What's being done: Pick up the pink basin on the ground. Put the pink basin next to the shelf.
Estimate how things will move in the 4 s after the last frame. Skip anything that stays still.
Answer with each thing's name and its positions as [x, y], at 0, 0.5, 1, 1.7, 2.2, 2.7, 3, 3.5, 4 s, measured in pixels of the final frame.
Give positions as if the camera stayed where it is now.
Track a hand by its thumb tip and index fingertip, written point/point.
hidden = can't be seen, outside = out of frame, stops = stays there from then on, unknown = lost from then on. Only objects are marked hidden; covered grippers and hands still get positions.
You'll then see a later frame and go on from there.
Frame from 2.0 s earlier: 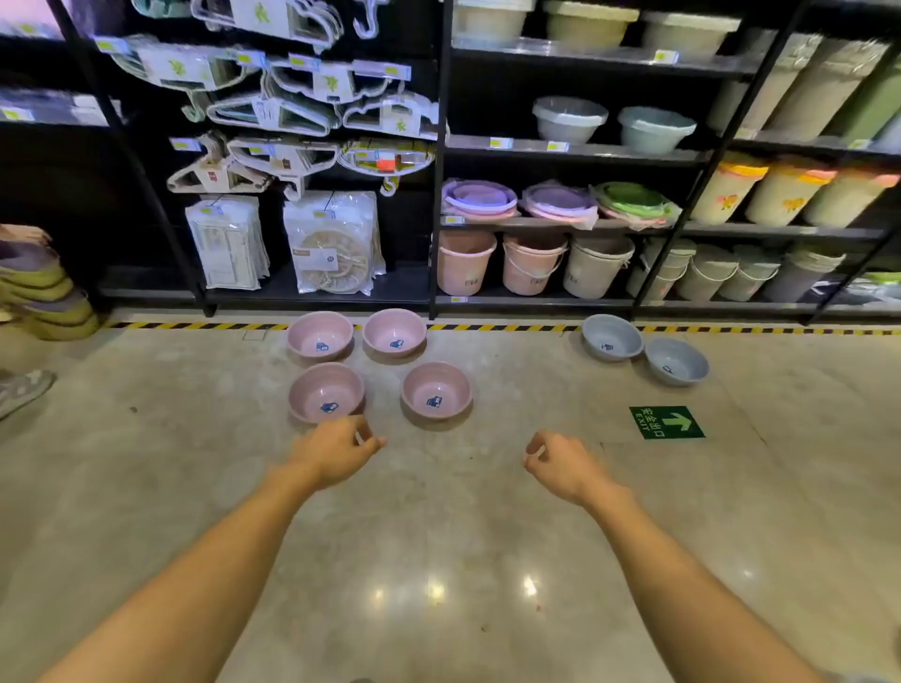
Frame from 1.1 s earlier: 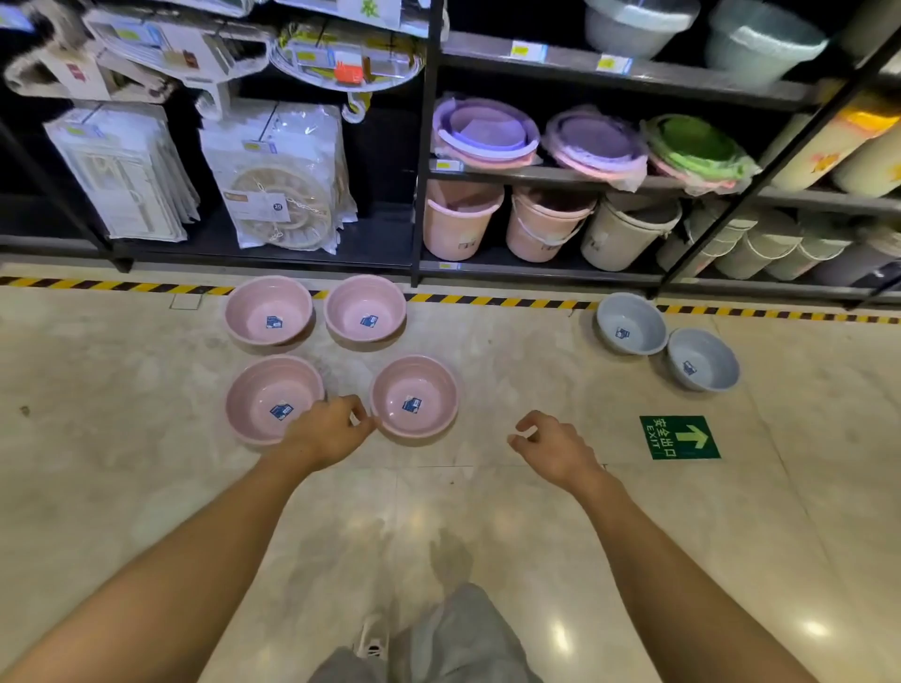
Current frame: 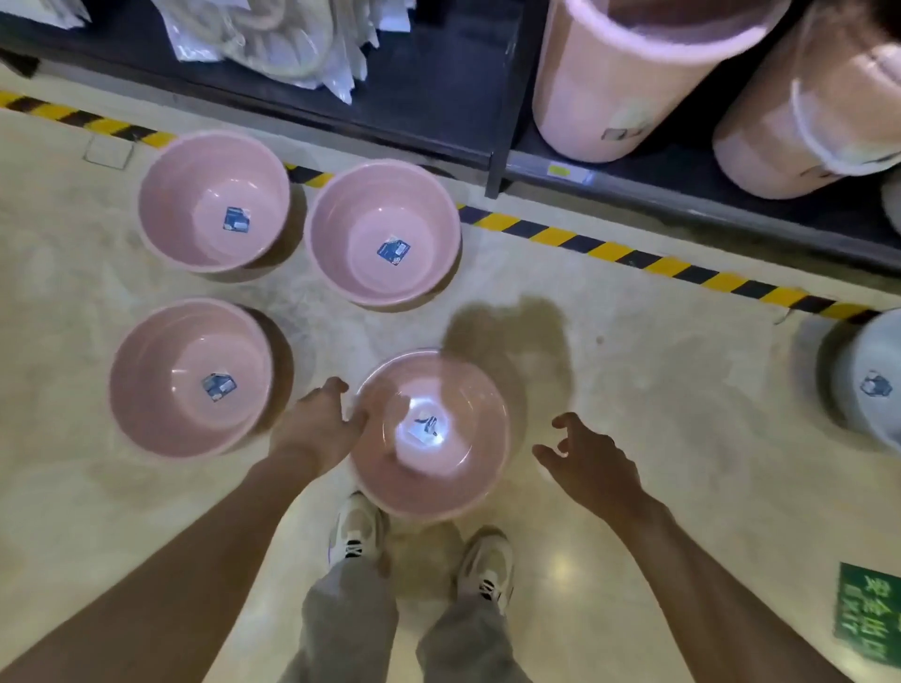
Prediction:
pink plastic basin: [429, 435] [429, 432] [399, 408] [102, 370] [182, 370] [198, 381] [176, 369] [96, 216] [162, 154]
left hand: [373, 401]/[343, 390] [373, 434]/[351, 434] [314, 418]/[299, 420] [11, 436]/outside [122, 423]/[99, 423] [150, 436]/[132, 445] [125, 427]/[105, 440] [23, 272]/outside [88, 184]/[67, 202]
right hand: [533, 443]/[552, 423] [492, 432]/[507, 426] [480, 396]/[492, 397] [192, 299]/[206, 286] [233, 314]/[241, 304] [244, 325]/[254, 316] [226, 306]/[237, 297] [166, 147]/[194, 144] [235, 113]/[258, 114]

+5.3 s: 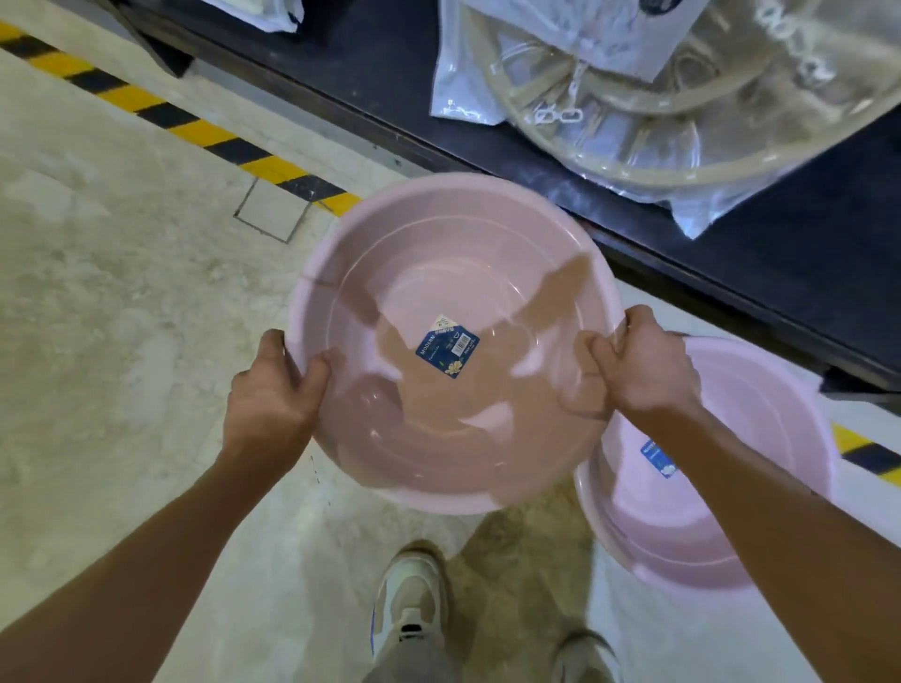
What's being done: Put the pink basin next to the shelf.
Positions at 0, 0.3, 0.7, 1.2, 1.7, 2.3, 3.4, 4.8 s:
pink plastic basin: [455, 342] [637, 387] [792, 492] [717, 474] [704, 468] outside hidden outside
left hand: [328, 349]/[299, 368] [459, 356]/[435, 368] [636, 424]/[603, 432] [611, 431]/[586, 426] [617, 493]/[595, 457] [823, 586]/[797, 531] unknown
right hand: [592, 327]/[618, 338] [829, 401]/[854, 430] outside [826, 522]/[847, 538] [779, 553]/[778, 528] outside unknown

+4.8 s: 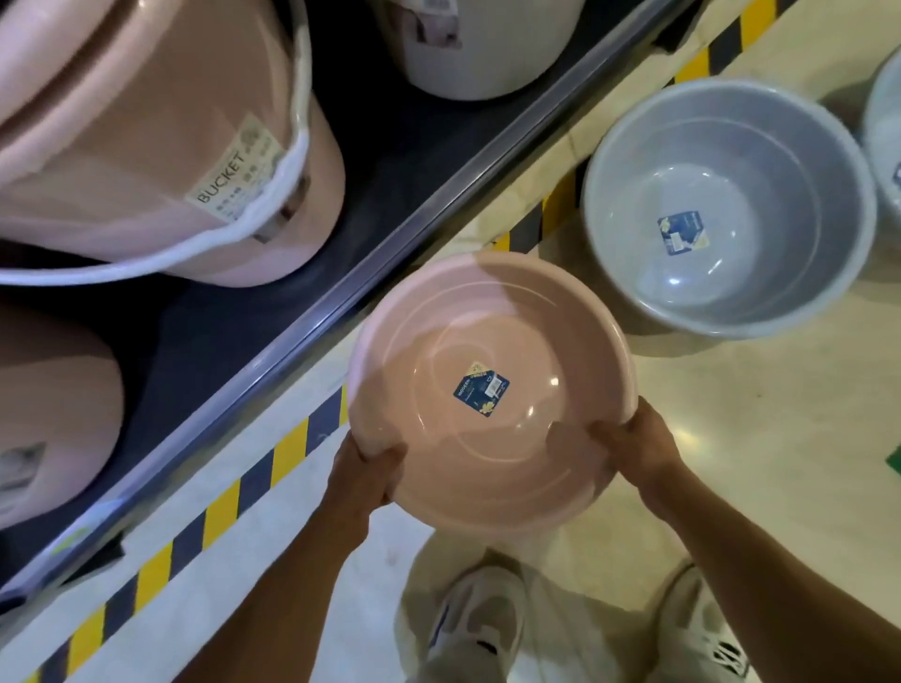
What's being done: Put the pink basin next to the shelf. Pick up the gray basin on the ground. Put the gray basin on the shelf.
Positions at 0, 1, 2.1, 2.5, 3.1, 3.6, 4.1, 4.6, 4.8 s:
gray plastic basin: [887, 134] [887, 134] [887, 134] outside outside [778, 183] [707, 229] [753, 172] outside
left hand: [414, 447]/[396, 422] outside outside [880, 105]/[849, 110] outside [669, 198]/[606, 212] [614, 249]/[579, 266] [660, 168]/[614, 188] outside/[778, 18]
right hand: [588, 428]/[600, 406] outside outside outside outside outside [823, 130]/[818, 130] outside outside

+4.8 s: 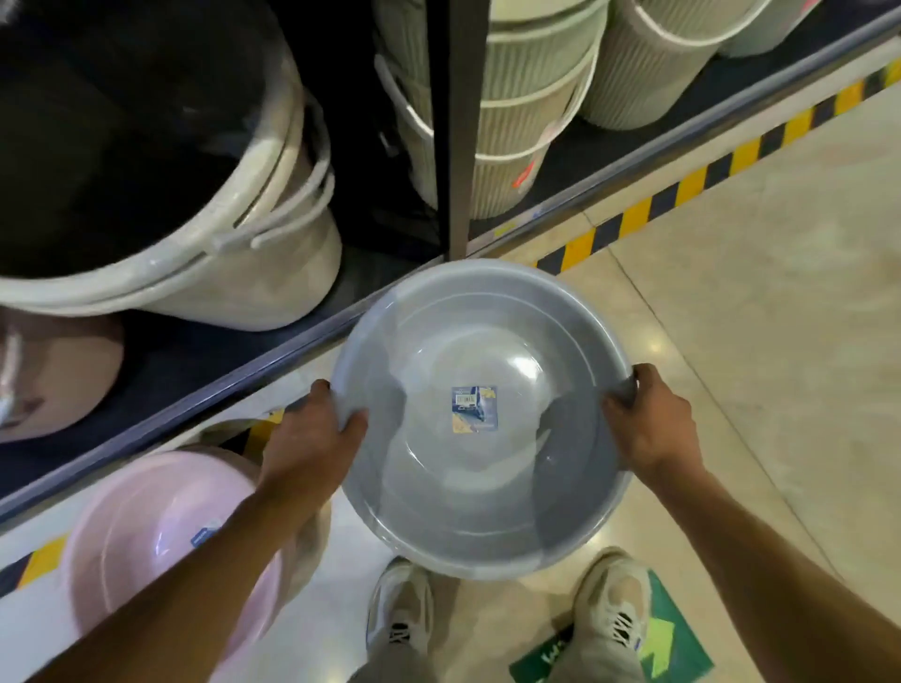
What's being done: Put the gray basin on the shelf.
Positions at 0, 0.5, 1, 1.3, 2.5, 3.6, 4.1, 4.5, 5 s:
gray plastic basin: [483, 418] outside hidden hidden outside outside outside outside outside
left hand: [365, 401]/[340, 403] outside outside unknown
right hand: [610, 391]/[624, 387] outside unknown

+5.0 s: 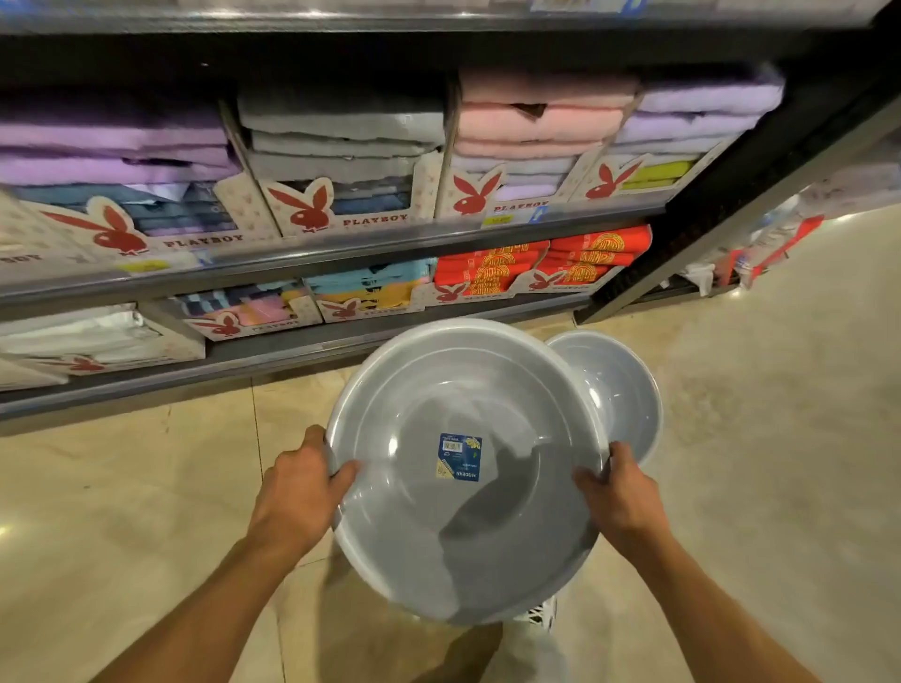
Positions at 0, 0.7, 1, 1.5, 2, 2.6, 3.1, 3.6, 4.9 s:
gray plastic basin: [466, 470] [444, 442] [442, 436] [449, 431] [588, 399] [623, 407] [597, 404] [651, 396] hidden
left hand: [357, 457]/[329, 454] [374, 450]/[353, 453] [376, 452]/[352, 453] [383, 460]/[362, 455] [506, 403]/[482, 400] [553, 399]/[537, 392] [541, 391]/[532, 375] [599, 368]/[590, 348] unknown
right hand: [580, 469]/[599, 467] [514, 431]/[525, 424] [513, 428]/[521, 423] [532, 429]/[531, 417] [684, 418]/[682, 405] [703, 430]/[705, 425] [660, 432]/[663, 430] [711, 442]/[709, 443] unknown

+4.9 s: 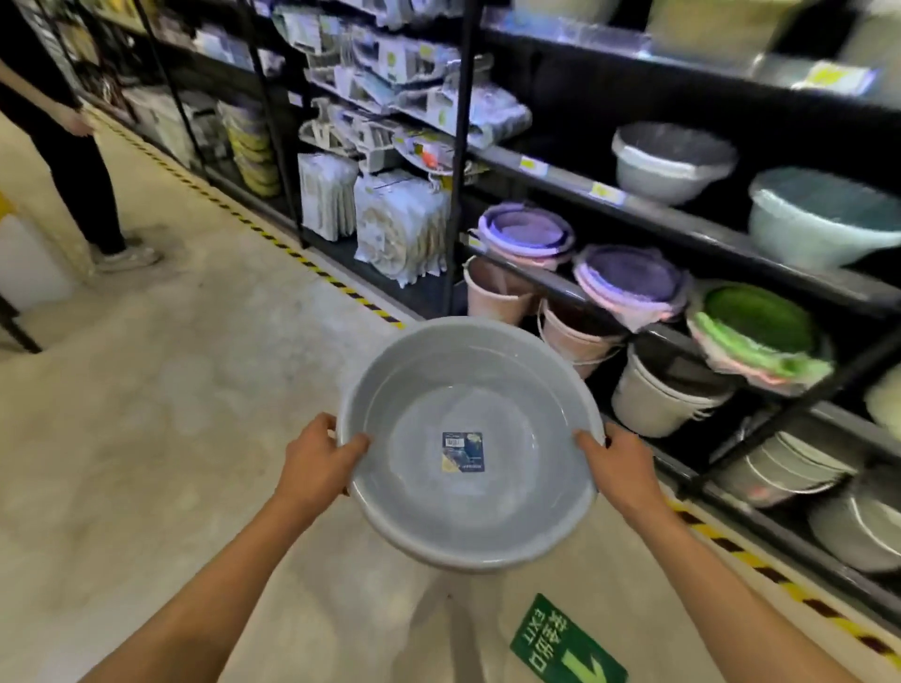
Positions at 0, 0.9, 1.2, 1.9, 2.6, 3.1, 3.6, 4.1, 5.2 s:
gray plastic basin: [470, 442] [579, 321] [569, 336] [542, 393] [534, 420] [534, 413] [537, 348] [538, 226] [536, 106]
left hand: [367, 438]/[349, 439] [530, 285]/[519, 293] [526, 310]/[513, 312] [512, 374]/[501, 374] [503, 404]/[495, 401] [505, 397]/[497, 397] [504, 332]/[499, 335] [491, 216]/[489, 219] [495, 85]/[492, 106]
right hand: [578, 431]/[575, 433] [652, 347]/[649, 354] [628, 353]/[626, 362] [578, 414]/[581, 419] [567, 441]/[573, 444] [560, 439]/[561, 439] [574, 370]/[576, 372] [587, 222]/[588, 235] [590, 100]/[584, 112]

